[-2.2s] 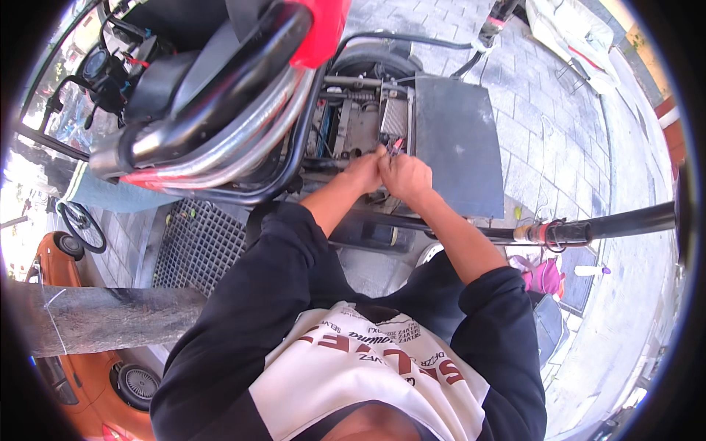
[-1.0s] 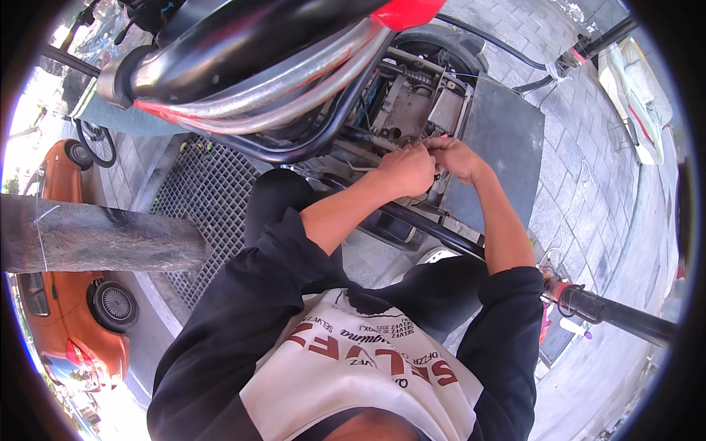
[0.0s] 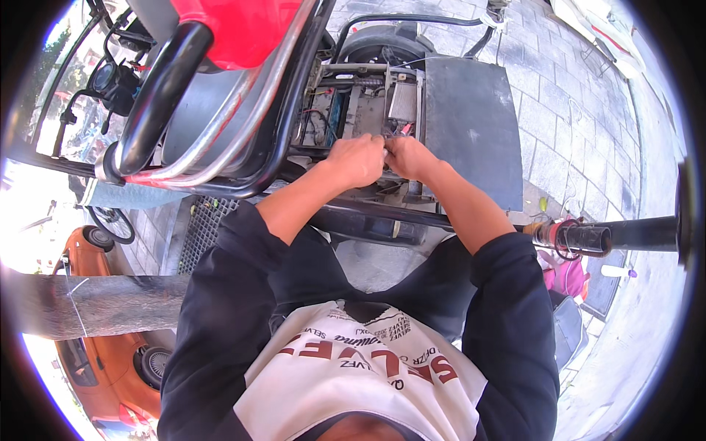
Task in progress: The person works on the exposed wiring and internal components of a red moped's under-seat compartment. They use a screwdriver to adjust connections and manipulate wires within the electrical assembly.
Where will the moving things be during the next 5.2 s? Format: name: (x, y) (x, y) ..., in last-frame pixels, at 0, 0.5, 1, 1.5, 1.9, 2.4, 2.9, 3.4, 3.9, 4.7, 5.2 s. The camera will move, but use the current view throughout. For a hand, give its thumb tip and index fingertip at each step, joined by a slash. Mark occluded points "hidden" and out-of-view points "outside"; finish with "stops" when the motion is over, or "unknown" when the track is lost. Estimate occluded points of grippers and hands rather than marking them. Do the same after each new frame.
slim silver metal wrench: hidden hidden hidden hidden hidden hidden hidden (378, 136) (385, 136) (389, 145) (381, 145)
left hand: (380, 155)/(372, 150) (364, 160)/(357, 158) (365, 145)/(363, 137) (365, 131)/(358, 147) (369, 140)/(377, 143) (369, 130)/(358, 145) (390, 146)/(372, 150) (375, 146)/(365, 136) (384, 146)/(375, 144) (384, 151)/(384, 147) (398, 157)/(373, 151)
right hand: (381, 154)/(387, 155) (371, 156)/(378, 156) (375, 150)/(382, 153) (373, 154)/(376, 154) (378, 156)/(376, 154) (376, 156)/(379, 153) (391, 159)/(392, 161) (387, 141)/(389, 141) (389, 143)/(399, 138) (386, 148)/(400, 157) (377, 146)/(385, 151)

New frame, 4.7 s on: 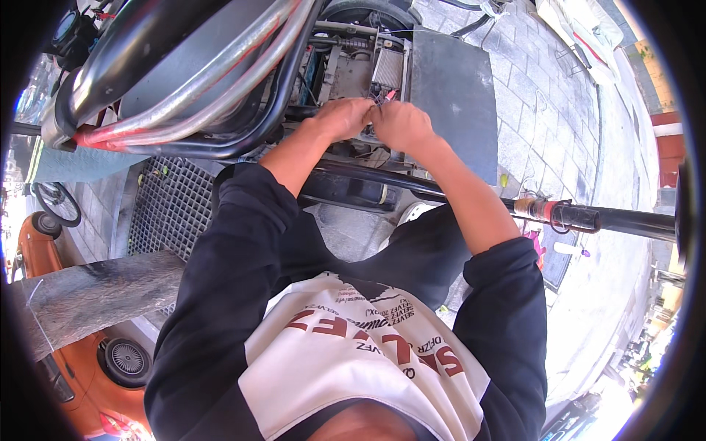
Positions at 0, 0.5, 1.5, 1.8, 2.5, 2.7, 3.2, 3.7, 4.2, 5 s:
slim silver metal wrench: (375, 109) (370, 108) hidden hidden (370, 96) (375, 111) (385, 125) (387, 116) (399, 112) (383, 126)
left hand: (368, 115)/(367, 111) (390, 122)/(358, 113) (362, 121)/(344, 112) (371, 101)/(350, 109) (357, 81)/(343, 108) (345, 112)/(325, 125) (328, 118)/(325, 107) (332, 119)/(331, 110) (340, 121)/(335, 116) (350, 127)/(341, 123)
right hand: (375, 112)/(385, 122) (364, 109)/(372, 115) (355, 122)/(357, 123) (360, 116)/(358, 116) (372, 87)/(377, 91) (385, 117)/(389, 119) (398, 130)/(396, 132) (394, 127)/(395, 127) (390, 128)/(395, 125) (390, 138)/(391, 138)

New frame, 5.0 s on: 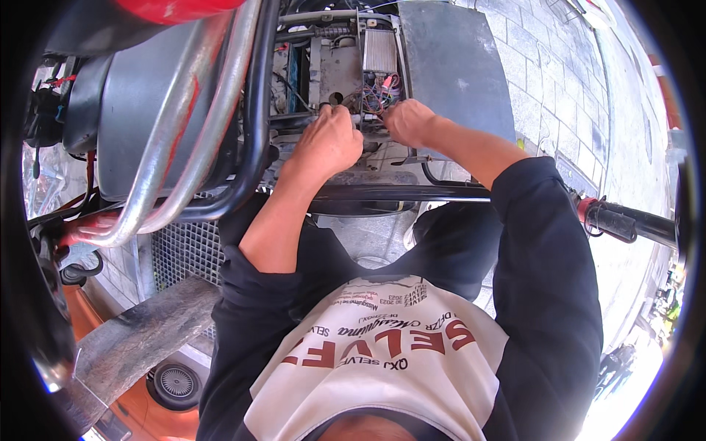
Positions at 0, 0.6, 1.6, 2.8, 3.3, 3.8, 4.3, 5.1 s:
slim silver metal wrench: (384, 115) (413, 121) (381, 152) (382, 106) (383, 106) (378, 103) (370, 92) (394, 118)
left hand: (348, 130)/(338, 125) (373, 131)/(369, 124) (367, 142)/(366, 137) (370, 119)/(364, 115) (368, 115)/(364, 111) (366, 115)/(361, 111) (362, 114)/(356, 109) (366, 118)/(366, 113)
right hand: (395, 127)/(395, 126) (430, 121)/(422, 115) (392, 171)/(395, 167) (396, 98)/(391, 97) (398, 98)/(394, 95) (393, 95)/(391, 91) (377, 89)/(378, 80) (414, 119)/(413, 118)

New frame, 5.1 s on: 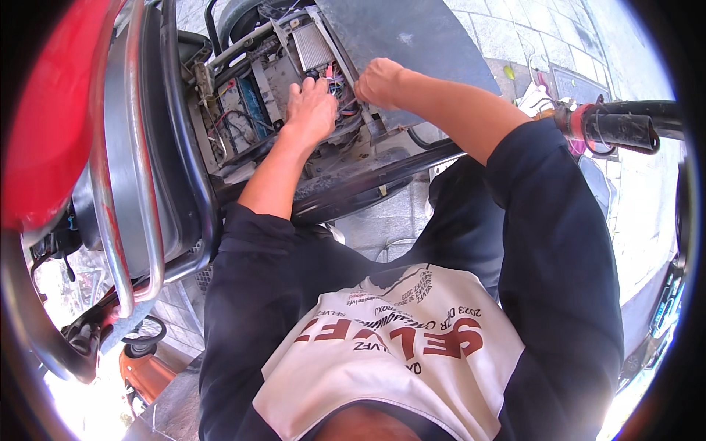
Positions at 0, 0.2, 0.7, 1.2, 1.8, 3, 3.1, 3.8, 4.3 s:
slim silver metal wrench: (356, 101) (356, 112) (342, 132) (355, 116) (336, 90) (329, 96) (329, 97) (328, 79) (350, 100)
left hand: (329, 114)/(328, 108) (330, 116)/(334, 111) (328, 127)/(331, 121) (319, 104)/(302, 111) (326, 96)/(319, 93) (329, 116)/(318, 110) (330, 116)/(318, 110) (326, 113)/(314, 108) (324, 115)/(321, 105)
right hand: (376, 94)/(375, 93) (379, 114)/(374, 112) (360, 147)/(362, 140) (367, 118)/(373, 124) (361, 93)/(360, 94) (337, 85)/(334, 84) (338, 84)/(334, 83) (331, 65)/(330, 65) (376, 95)/(372, 93)

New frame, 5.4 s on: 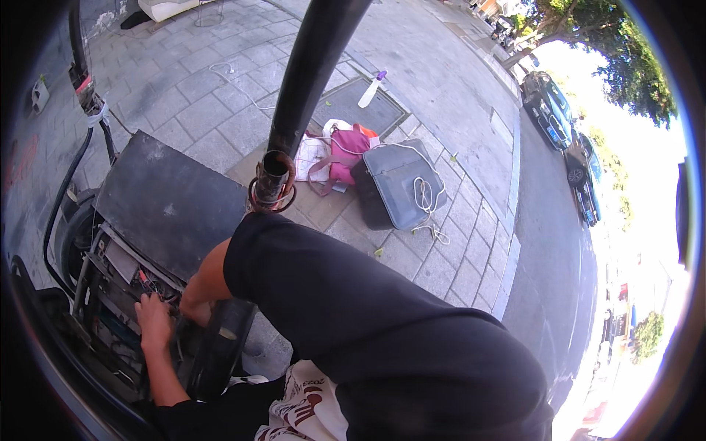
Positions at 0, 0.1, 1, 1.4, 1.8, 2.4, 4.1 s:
slim silver metal wrench: (175, 308) (176, 306) (159, 287) (156, 286) (162, 281) (165, 281) (161, 293)
right hand: (213, 307)/(209, 302) (214, 307)/(211, 303) (169, 277)/(173, 273) (149, 271)/(155, 274) (154, 257)/(161, 259) (159, 256)/(173, 260) (149, 275)/(157, 271)

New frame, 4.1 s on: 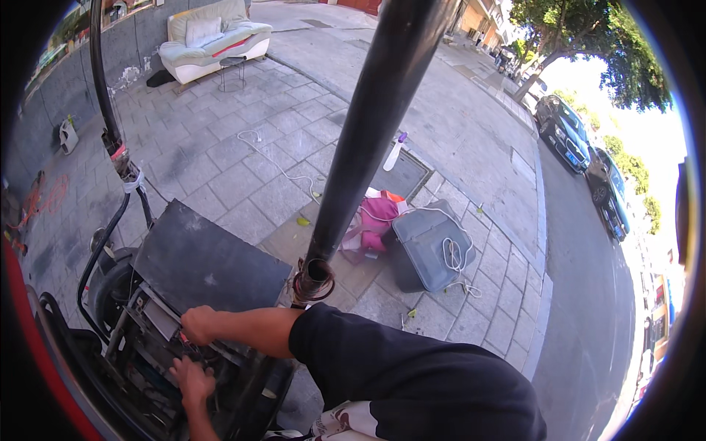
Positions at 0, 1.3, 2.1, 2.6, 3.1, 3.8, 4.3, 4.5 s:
slim silver metal wrench: (201, 353) (204, 355) (194, 338) (190, 339) (188, 339) (188, 340) (195, 330) (210, 329)
left hand: (210, 373)/(200, 369) (210, 374)/(201, 368) (206, 364)/(201, 362) (202, 363)/(198, 363) (201, 364)/(198, 364) (201, 361)/(196, 363) (206, 361)/(201, 360) (208, 360)/(205, 357)
right hand: (190, 335)/(197, 333) (194, 340)/(197, 335) (187, 317)/(199, 321) (176, 319)/(191, 322) (181, 320)/(190, 324) (175, 321)/(173, 318) (185, 312)/(187, 305) (207, 306)/(211, 302)

